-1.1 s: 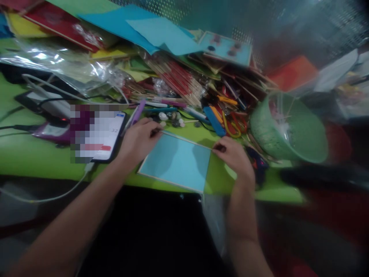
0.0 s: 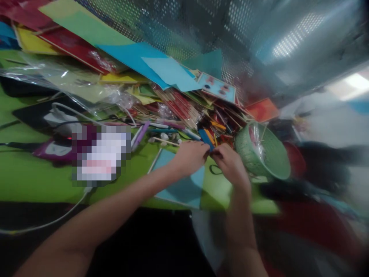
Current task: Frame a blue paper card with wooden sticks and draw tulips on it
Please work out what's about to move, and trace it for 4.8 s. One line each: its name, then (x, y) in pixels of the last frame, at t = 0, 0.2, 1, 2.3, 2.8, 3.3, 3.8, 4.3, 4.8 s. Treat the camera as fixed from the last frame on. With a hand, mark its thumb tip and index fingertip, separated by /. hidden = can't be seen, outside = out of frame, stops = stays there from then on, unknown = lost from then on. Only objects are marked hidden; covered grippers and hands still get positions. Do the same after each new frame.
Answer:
thin wooden stick: (186, 147) (184, 147) (163, 141) (165, 141) stops
orange-handled cutting pliers: (216, 123) (216, 123) (212, 124) (202, 135) stops
left hand: (205, 153)/(205, 156) (202, 149)/(202, 152) (195, 129)/(194, 134) (194, 130)/(193, 133) (191, 132)/(192, 135) (190, 132)/(191, 134) (191, 132)/(188, 138) stops
right hand: (213, 154)/(211, 156) (209, 148)/(208, 150) (209, 137)/(212, 120) (198, 146)/(197, 133) (197, 145)/(197, 136) (197, 145)/(194, 139) stops

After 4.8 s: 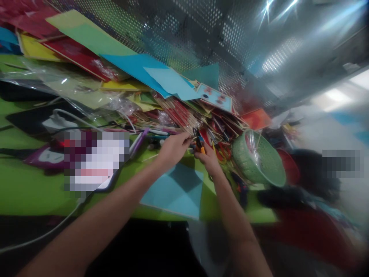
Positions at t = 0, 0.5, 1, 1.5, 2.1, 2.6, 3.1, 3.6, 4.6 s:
thin wooden stick: (164, 151) (164, 151) (166, 145) (180, 149) (182, 162) (181, 163) (181, 164) (181, 164) (183, 158)
orange-handled cutting pliers: (199, 142) (199, 143) (215, 139) stops
left hand: (190, 140)/(188, 147) (191, 140)/(188, 148) (189, 136)/(192, 138) (191, 151)/(202, 134) (161, 144)/(163, 144) (160, 152)/(161, 154) (160, 156)/(160, 157) (160, 156)/(160, 156) (160, 186)/(167, 174)
right hand: (194, 153)/(193, 146) (194, 153)/(193, 148) (210, 141)/(217, 132) (203, 150)/(200, 149) (200, 170)/(197, 170) (198, 171)/(196, 172) (202, 169)/(199, 169) (202, 171)/(202, 174) (246, 185)/(248, 183)

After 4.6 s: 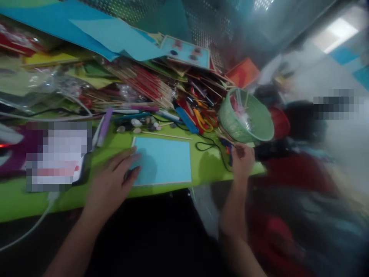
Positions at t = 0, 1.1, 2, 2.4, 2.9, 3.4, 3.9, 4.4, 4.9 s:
dark blue hot glue gun: (230, 152) (207, 143) (191, 136) (156, 143) (149, 142) stops
left hand: (139, 166)/(146, 154) (142, 174)/(145, 163) (143, 181)/(146, 168) stops
right hand: (233, 146)/(235, 145) (207, 156)/(204, 148) (191, 142)/(191, 142) (152, 151)/(163, 155) (147, 151)/(162, 156) (146, 151)/(161, 155) (146, 150)/(161, 155) (146, 150)/(160, 154) (148, 150)/(164, 155)

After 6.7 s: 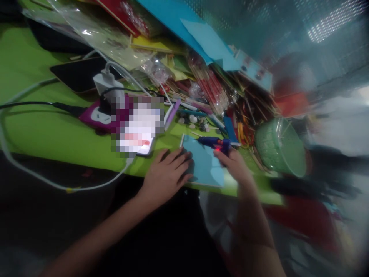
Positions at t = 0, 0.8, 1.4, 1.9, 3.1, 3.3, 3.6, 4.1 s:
dark blue hot glue gun: (218, 144) (221, 146) (224, 147) (227, 147) (230, 150) (227, 148) (231, 151) (235, 151)
right hand: (212, 151)/(217, 158) (215, 152)/(219, 159) (218, 153)/(221, 160) (220, 154)/(224, 161) (223, 155)/(226, 162) (221, 155)/(224, 161) (224, 156)/(226, 161) (230, 156)/(233, 166)

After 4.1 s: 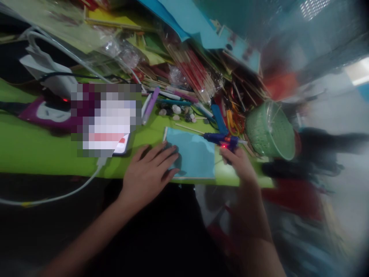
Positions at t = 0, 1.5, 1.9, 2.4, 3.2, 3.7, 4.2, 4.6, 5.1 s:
right hand: (219, 146)/(222, 156) (215, 145)/(220, 156) (220, 146)/(219, 156) (220, 147)/(218, 154) (219, 147)/(221, 156) (220, 147)/(221, 156) (223, 147)/(225, 157) (223, 147)/(228, 160) (226, 148)/(228, 159)

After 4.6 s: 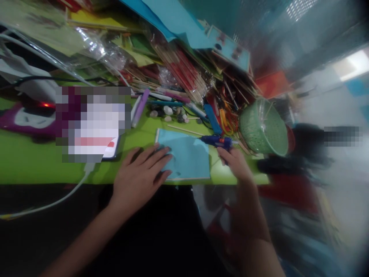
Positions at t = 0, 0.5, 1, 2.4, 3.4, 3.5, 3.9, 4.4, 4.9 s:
dark blue hot glue gun: (220, 142) (223, 142) (225, 143) (228, 144) (223, 143) (225, 144) (228, 144) (228, 145) (225, 143)
right hand: (216, 147)/(222, 159) (219, 147)/(222, 158) (221, 148)/(225, 159) stops

